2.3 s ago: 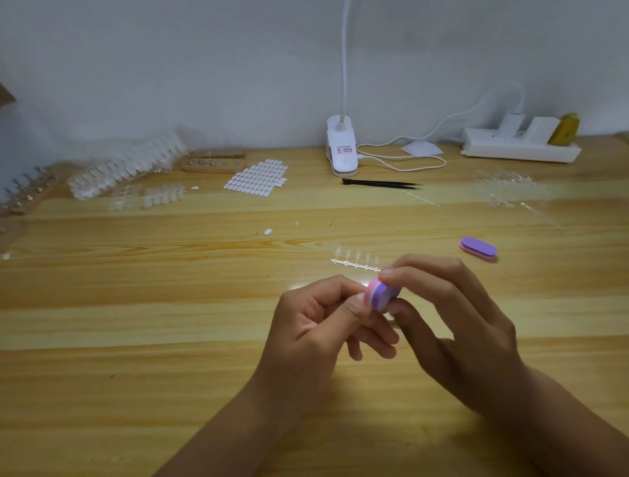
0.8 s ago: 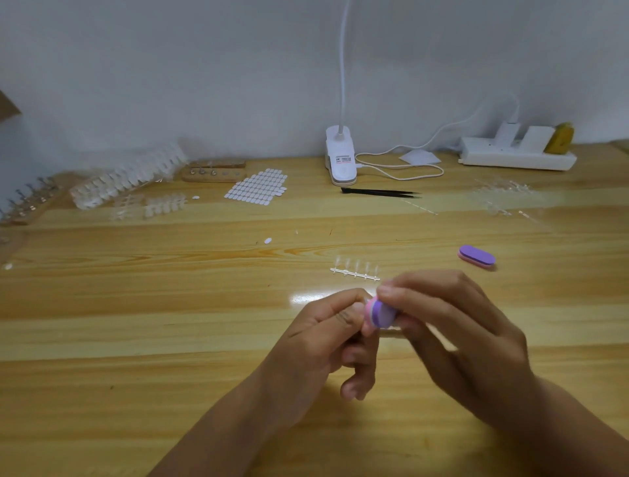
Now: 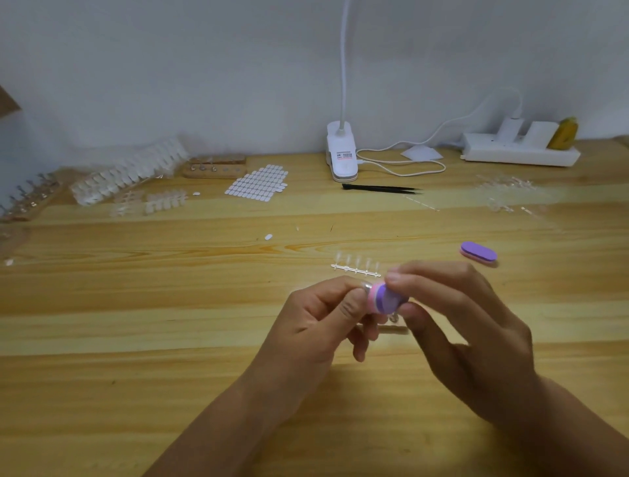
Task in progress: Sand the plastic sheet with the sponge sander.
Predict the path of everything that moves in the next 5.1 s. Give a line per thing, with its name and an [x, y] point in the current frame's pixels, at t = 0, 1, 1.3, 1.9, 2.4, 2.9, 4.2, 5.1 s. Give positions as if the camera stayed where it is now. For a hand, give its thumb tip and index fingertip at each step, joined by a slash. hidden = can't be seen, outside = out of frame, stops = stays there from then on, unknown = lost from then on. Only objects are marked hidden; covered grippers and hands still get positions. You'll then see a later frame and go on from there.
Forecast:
pink and purple sponge sander: [385, 298] [390, 292] [390, 290] [379, 298] [380, 304] [382, 301] [398, 295] [393, 301]
left hand: [368, 293]/[390, 314] [362, 295]/[373, 327] [363, 293]/[372, 327] [362, 293]/[372, 323] [360, 293]/[369, 322] [365, 296]/[378, 326] [368, 294]/[386, 318] [374, 304]/[374, 295]
right hand: [408, 294]/[395, 267] [405, 293]/[393, 269] [405, 290]/[392, 267] [396, 297]/[380, 275] [396, 300]/[382, 279] [403, 295]/[386, 273] [404, 290]/[402, 275] [404, 297]/[405, 279]

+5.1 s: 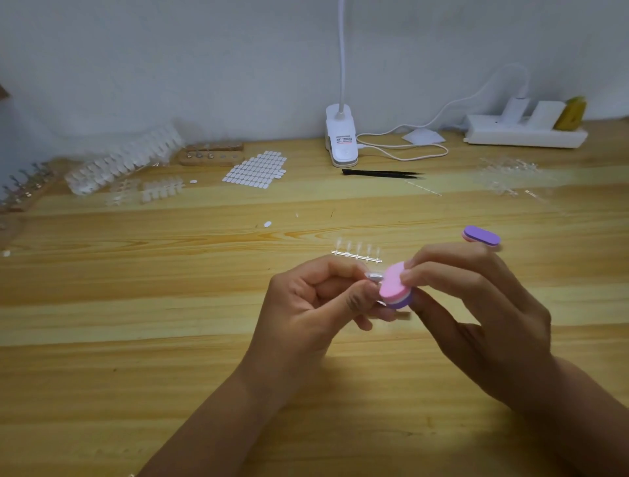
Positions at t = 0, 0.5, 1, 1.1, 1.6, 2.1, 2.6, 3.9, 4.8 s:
pink and purple sponge sander: [395, 285] [387, 292] [388, 289] [394, 282] [391, 286] [382, 296] [377, 301] [395, 285] [395, 283]
left hand: [376, 288]/[376, 280] [369, 281]/[381, 282] [388, 302]/[382, 284] [386, 301]/[383, 289] [381, 295]/[387, 279] [365, 286]/[387, 288] [367, 280]/[385, 287] [369, 277]/[379, 282] [367, 279]/[387, 293]
right hand: [406, 281]/[408, 263] [397, 286]/[399, 270] [404, 282]/[401, 265] [407, 276]/[404, 260] [406, 281]/[393, 268] [402, 284]/[386, 273] [398, 289]/[391, 274] [409, 277]/[397, 268] [412, 276]/[397, 268]

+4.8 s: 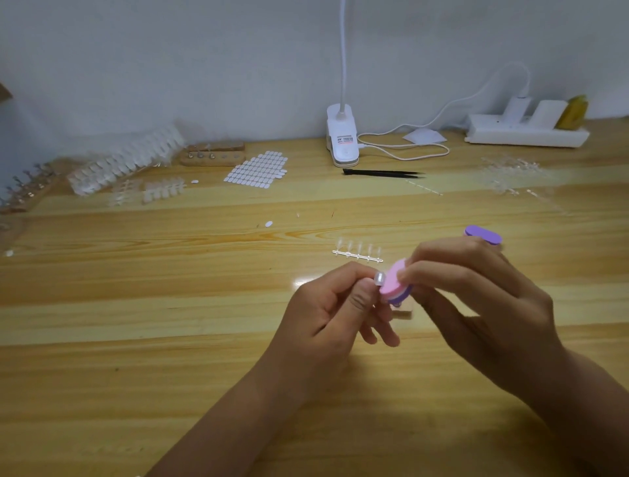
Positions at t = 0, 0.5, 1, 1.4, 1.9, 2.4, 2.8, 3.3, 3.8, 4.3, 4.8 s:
pink and purple sponge sander: [396, 282] [396, 278] [419, 253] [393, 290] [394, 286] [390, 294] [413, 259] [391, 295] [391, 293] [457, 218] [423, 241]
clear nail tip on metal holder: [378, 278] [375, 279] [371, 270] [366, 278] [377, 277] [377, 276] [380, 282] [379, 279] [379, 281] [386, 287] [388, 288]
left hand: [368, 278]/[388, 293] [366, 280]/[382, 308] [370, 276]/[383, 293] [354, 277]/[369, 304] [371, 282]/[383, 294] [375, 283]/[383, 294] [373, 283]/[385, 300] [375, 285]/[387, 278] [376, 290]/[385, 276] [382, 288]/[389, 284] [391, 291]/[390, 292]
right hand: [413, 275]/[397, 268] [413, 272]/[400, 266] [427, 251]/[429, 237] [407, 284]/[396, 271] [408, 284]/[404, 265] [404, 289]/[393, 280] [425, 258]/[419, 244] [408, 284]/[390, 281] [409, 284]/[390, 282] [460, 221]/[461, 212] [435, 243]/[433, 233]

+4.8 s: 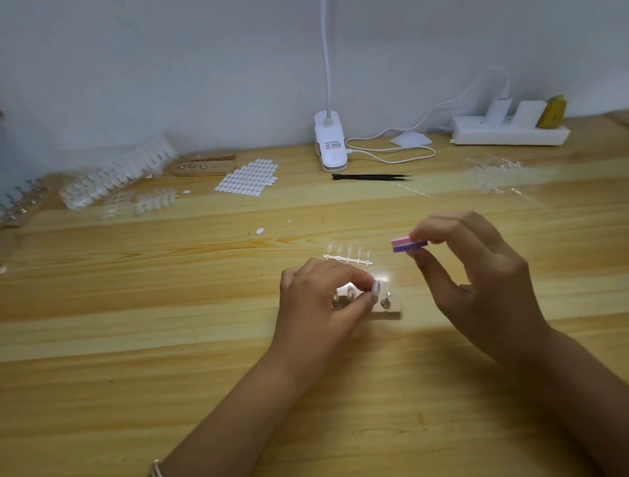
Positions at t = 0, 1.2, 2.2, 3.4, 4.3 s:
pink and purple sponge sander: [408, 243] [401, 254] [388, 275] [372, 279] [418, 301]
clear nail tip on metal holder: [351, 293] [360, 289] [366, 287] [364, 297] [365, 301]
left hand: [379, 292]/[377, 293] [351, 286]/[350, 287] [364, 299]/[366, 258] [358, 298]/[368, 256] [359, 309]/[367, 281]
right hand: [419, 245]/[417, 235] [412, 255]/[406, 245] [396, 277]/[393, 262] [378, 287]/[371, 262] [367, 297]/[362, 277]

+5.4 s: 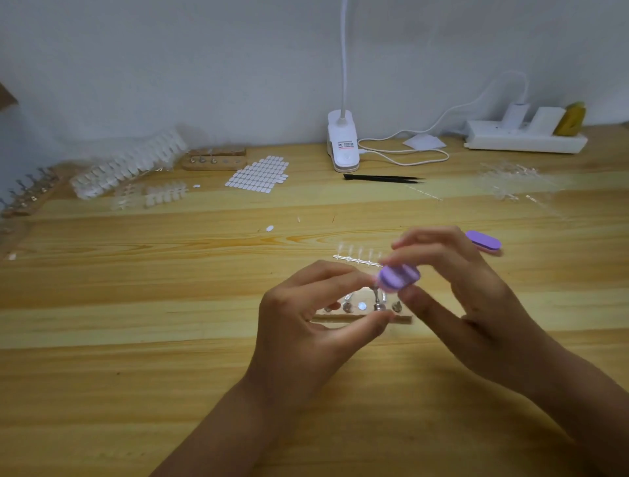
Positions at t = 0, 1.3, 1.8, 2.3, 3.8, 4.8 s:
pink and purple sponge sander: [397, 276] [382, 294] [381, 292] [386, 285] [413, 271] [401, 285]
clear nail tip on metal holder: [378, 299] [380, 311] [380, 307] [379, 303] [389, 293] [388, 296]
left hand: [389, 312]/[381, 276] [391, 315]/[388, 277] [386, 310]/[384, 273] [389, 310]/[385, 276] [402, 314]/[399, 277] [403, 314]/[396, 278]
right hand: [405, 289]/[386, 266] [403, 292]/[389, 265] [400, 288]/[384, 264] [405, 286]/[386, 264] [424, 274]/[425, 252] [408, 285]/[416, 264]

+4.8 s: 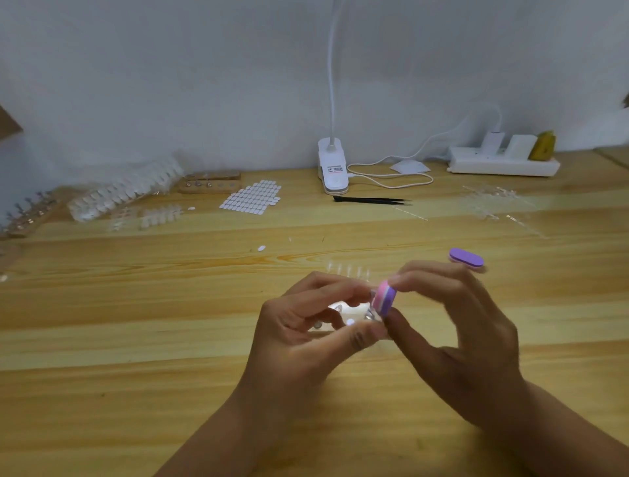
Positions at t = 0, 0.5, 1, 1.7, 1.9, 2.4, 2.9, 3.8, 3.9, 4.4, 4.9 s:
pink and purple sponge sander: [383, 298] [393, 276] [384, 287] [390, 278] [389, 276] [370, 296] [382, 288] [375, 309] [385, 286] [387, 288] [392, 284]
clear nail tip on metal holder: [371, 308] [359, 291] [358, 292] [350, 286] [354, 283] [354, 287] [355, 291] [363, 301] [364, 302] [366, 302] [357, 300]
left hand: [384, 325]/[378, 291] [374, 307]/[371, 288] [373, 307]/[376, 290] [350, 298]/[354, 259] [341, 292]/[351, 273] [362, 297]/[366, 300] [357, 297]/[357, 307] [362, 307]/[365, 327] [360, 308]/[364, 325] [358, 302]/[377, 317] [351, 301]/[359, 336]
right hand: [391, 298]/[396, 277] [394, 288]/[399, 268] [387, 299]/[390, 267] [383, 295]/[398, 263] [390, 290]/[399, 258] [375, 308]/[377, 270] [390, 291]/[385, 259] [390, 298]/[382, 275] [400, 282]/[398, 258] [390, 288]/[398, 264] [403, 278]/[391, 263]

